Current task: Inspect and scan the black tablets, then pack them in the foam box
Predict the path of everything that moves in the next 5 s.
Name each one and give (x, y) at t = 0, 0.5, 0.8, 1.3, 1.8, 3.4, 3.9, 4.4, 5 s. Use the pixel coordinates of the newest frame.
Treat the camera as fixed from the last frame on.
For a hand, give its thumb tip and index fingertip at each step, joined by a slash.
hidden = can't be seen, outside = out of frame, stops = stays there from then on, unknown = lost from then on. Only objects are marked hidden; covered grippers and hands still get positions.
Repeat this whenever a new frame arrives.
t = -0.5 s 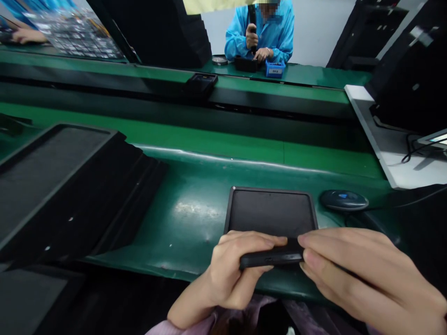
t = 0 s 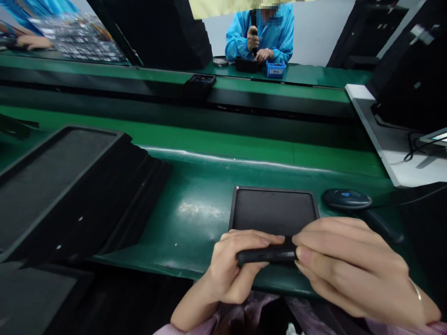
black tablet: (271, 255) (286, 233) (251, 191) (251, 201) (250, 202) hidden hidden hidden hidden
black handheld barcode scanner: (348, 200) (348, 200) (355, 204) (331, 214) (329, 208) (347, 195) stops
small black foam tray: (275, 220) (275, 220) (275, 220) (275, 220) (275, 220) (274, 219) (158, 203) (9, 181) (11, 181)
left hand: (266, 257)/(271, 244) (274, 241)/(271, 225) (221, 189)/(212, 196) (231, 210)/(222, 207) (230, 209)/(222, 206) (246, 246)/(255, 243) unknown
right hand: (304, 251)/(303, 271) (379, 222)/(385, 209) (351, 212)/(351, 208) (334, 217)/(318, 206) (333, 213)/(313, 197) unknown

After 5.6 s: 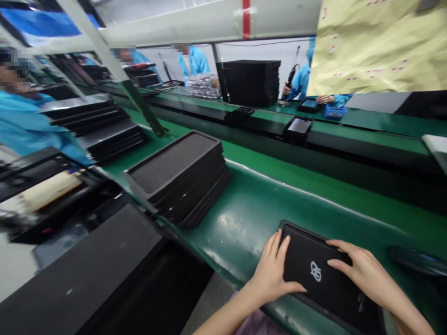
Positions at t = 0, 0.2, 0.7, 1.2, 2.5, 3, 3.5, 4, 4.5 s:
black tablet: (325, 276) (319, 241) (315, 243) (318, 253) (315, 245) (313, 242) (303, 238) (333, 246) (361, 285)
left hand: (305, 294)/(288, 237) (283, 254)/(277, 231) (291, 216)/(288, 210) (298, 222)/(295, 216) (297, 217)/(295, 212) (296, 215)/(295, 212) (300, 215)/(299, 211) (298, 224)/(292, 208) (347, 287)/(348, 274)
right hand: (329, 257)/(329, 249) (348, 254)/(343, 255) (323, 260)/(320, 258) (302, 223)/(301, 216) (316, 217)/(311, 211) (357, 256)/(360, 248) (346, 244)/(350, 232) (377, 264)/(381, 249) unknown

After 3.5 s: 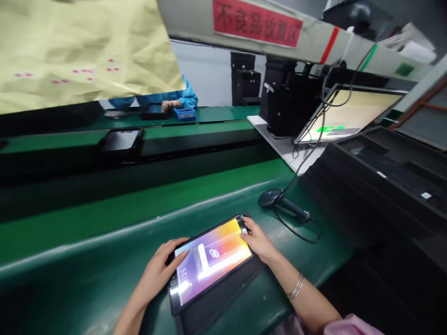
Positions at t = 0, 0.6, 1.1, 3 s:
black tablet: (210, 262) (225, 249) (194, 329) (163, 328)
left hand: (186, 250)/(189, 241) (159, 289)/(163, 259) outside outside
right hand: (237, 233)/(237, 218) (253, 232)/(255, 214) unknown

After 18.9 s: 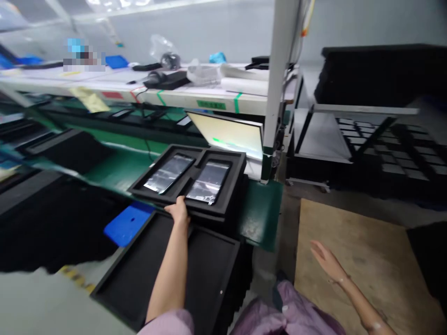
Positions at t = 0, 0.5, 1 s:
right hand: (306, 248)/(305, 244) (238, 157)/(239, 157) (233, 162)/(235, 160)

